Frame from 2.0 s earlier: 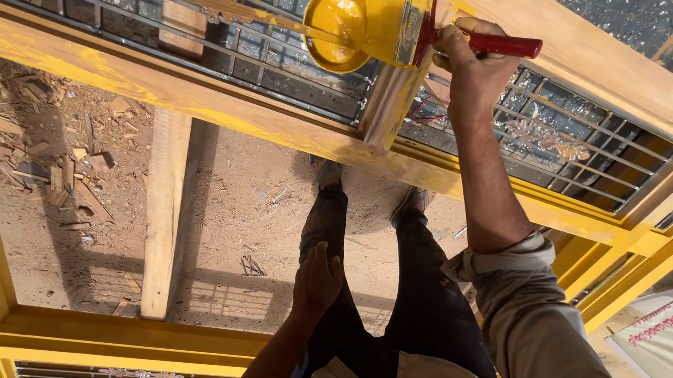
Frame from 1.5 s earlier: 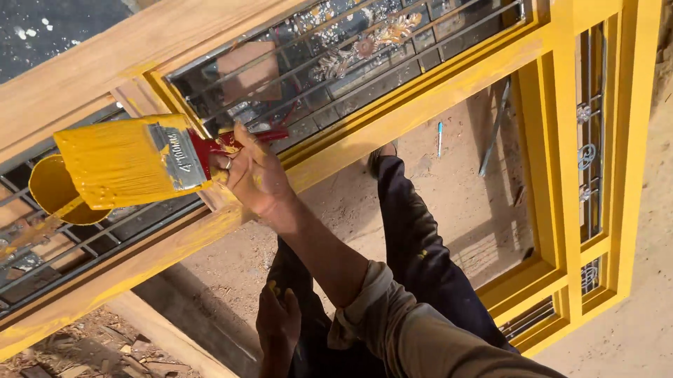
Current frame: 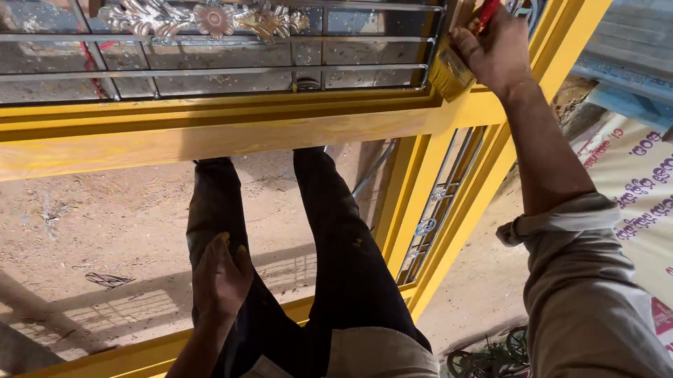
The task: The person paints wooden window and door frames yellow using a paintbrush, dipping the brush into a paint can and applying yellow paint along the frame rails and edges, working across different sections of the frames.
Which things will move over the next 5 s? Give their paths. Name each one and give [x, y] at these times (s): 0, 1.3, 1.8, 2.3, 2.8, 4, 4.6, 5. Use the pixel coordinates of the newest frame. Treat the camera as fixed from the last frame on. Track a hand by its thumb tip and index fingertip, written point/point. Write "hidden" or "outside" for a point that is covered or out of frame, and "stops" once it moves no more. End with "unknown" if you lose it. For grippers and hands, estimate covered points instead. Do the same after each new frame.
wide paintbrush with red handle: [466, 44] [419, 35] [409, 22] [456, 53] [411, 73] [417, 18] outside outside
left hand: [239, 256]/[224, 243] [248, 250]/[231, 238] [245, 255]/[227, 241] [247, 255]/[229, 243] [250, 254]/[232, 242] [253, 258]/[236, 249] stops
right hand: [455, 45]/[469, 33] [405, 52]/[414, 34] [407, 31]/[408, 18] [433, 56]/[443, 52] [403, 71]/[414, 65] [413, 41]/[407, 30] [415, 23]/[404, 10] [471, 2]/outside

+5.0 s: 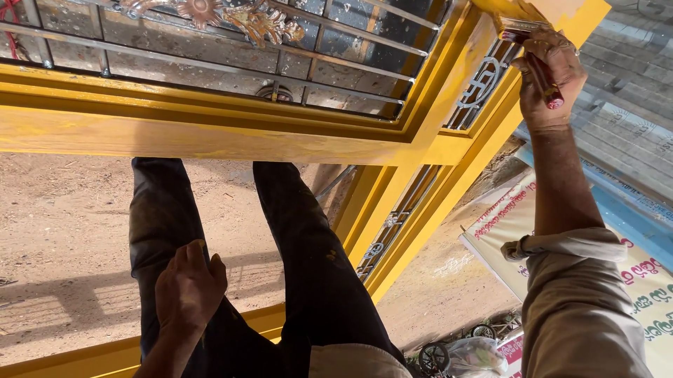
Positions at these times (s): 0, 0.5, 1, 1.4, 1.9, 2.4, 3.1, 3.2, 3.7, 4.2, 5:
wide paintbrush with red handle: [526, 44] [465, 48] [467, 54] [477, 51] [451, 72] [442, 74] [453, 105] [463, 74] [493, 62] [509, 52] [436, 128]
left hand: [214, 260]/[198, 250] [214, 259]/[200, 253] [220, 259]/[207, 256] [222, 263]/[209, 260] [221, 260]/[210, 259] [219, 259]/[208, 259] [225, 259]/[212, 254] [223, 260]/[210, 254] [220, 259]/[207, 255] [220, 260]/[208, 258] [223, 257]/[211, 252]
right hand: [506, 66]/[519, 49] [459, 72]/[456, 53] [459, 76]/[456, 54] [463, 79]/[462, 60] [446, 83]/[446, 68] [437, 81]/[444, 63] [449, 121]/[448, 103] [457, 88]/[460, 69] [493, 60]/[499, 59] [502, 46]/[507, 46] [436, 131]/[438, 117]

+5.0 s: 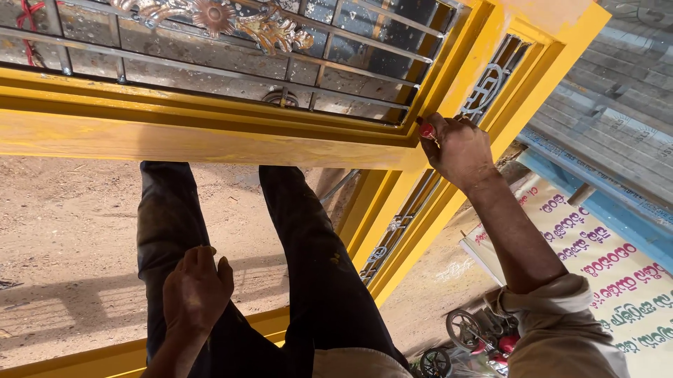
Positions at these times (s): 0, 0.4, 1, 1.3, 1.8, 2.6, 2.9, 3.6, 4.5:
wide paintbrush with red handle: [433, 126] [431, 115] [448, 57] [449, 57] [439, 52] [433, 90] [452, 56] [440, 93] [428, 103]
right hand: [433, 129]/[435, 116] [427, 118]/[425, 101] [440, 79]/[434, 62] [436, 76]/[436, 57] [430, 67]/[433, 56] [431, 98]/[425, 84] [442, 75]/[436, 64] [425, 96]/[433, 85] [418, 103]/[435, 104]

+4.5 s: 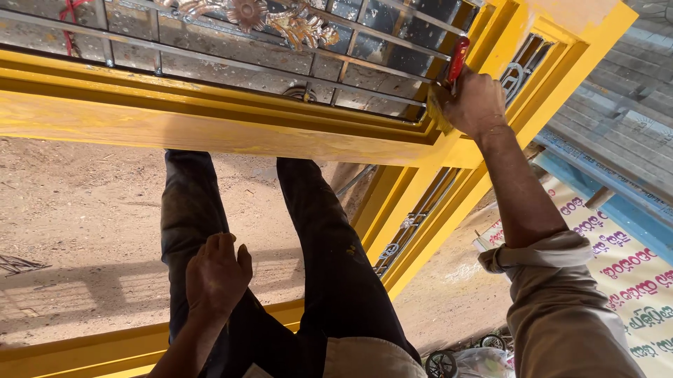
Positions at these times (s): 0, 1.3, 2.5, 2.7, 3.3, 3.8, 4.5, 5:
wide paintbrush with red handle: [447, 89] [199, 66] outside outside outside outside [316, 77] [495, 145]
left hand: [243, 247]/[231, 242] [164, 265]/[151, 248] [148, 259]/[139, 245] [146, 262]/[139, 247] [143, 262]/[137, 249] [152, 249]/[145, 232] [189, 252]/[180, 232] [220, 268]/[214, 253]
right hand: [436, 90]/[454, 90] [224, 71]/[232, 55] outside outside outside outside [358, 114]/[357, 92] [504, 154]/[504, 151]

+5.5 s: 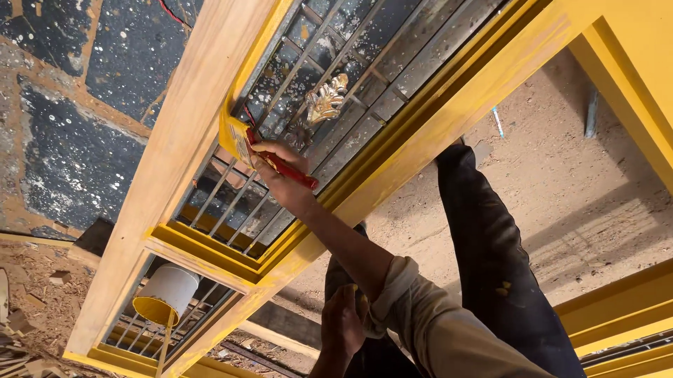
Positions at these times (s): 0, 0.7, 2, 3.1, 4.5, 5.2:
wide paintbrush with red handle: [258, 150] [447, 13] [284, 103] [362, 111] outside outside
left hand: [363, 298]/[353, 288] [356, 303]/[347, 294] [356, 300]/[348, 293] [376, 271]/[367, 261] [390, 275]/[379, 270] [391, 277]/[379, 272]
right hand: [258, 154]/[259, 141] outside/[436, 0] [296, 102]/[295, 95] [373, 122]/[376, 112] outside outside

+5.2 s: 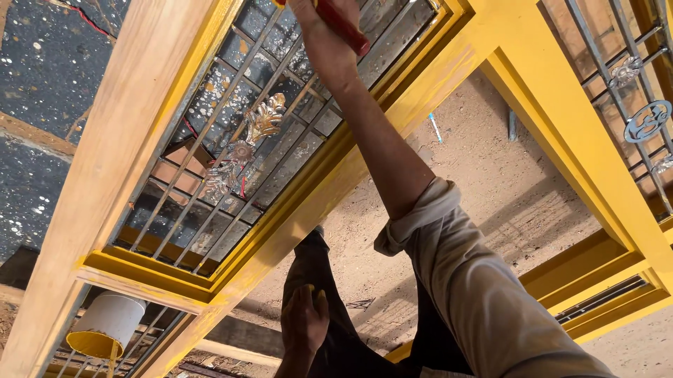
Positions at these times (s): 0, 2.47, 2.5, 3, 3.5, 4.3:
wide paintbrush with red handle: [321, 8] [377, 34] [379, 44] [415, 12] [235, 40] outside
left hand: [321, 292]/[311, 288] [307, 289]/[297, 284] [307, 288]/[297, 284] [305, 289]/[295, 284] [302, 289]/[292, 282] [320, 304]/[308, 301]
right hand: [302, 3]/[308, 2] outside/[374, 8] [372, 12]/[379, 13] outside/[393, 2] [236, 45]/[231, 45] outside

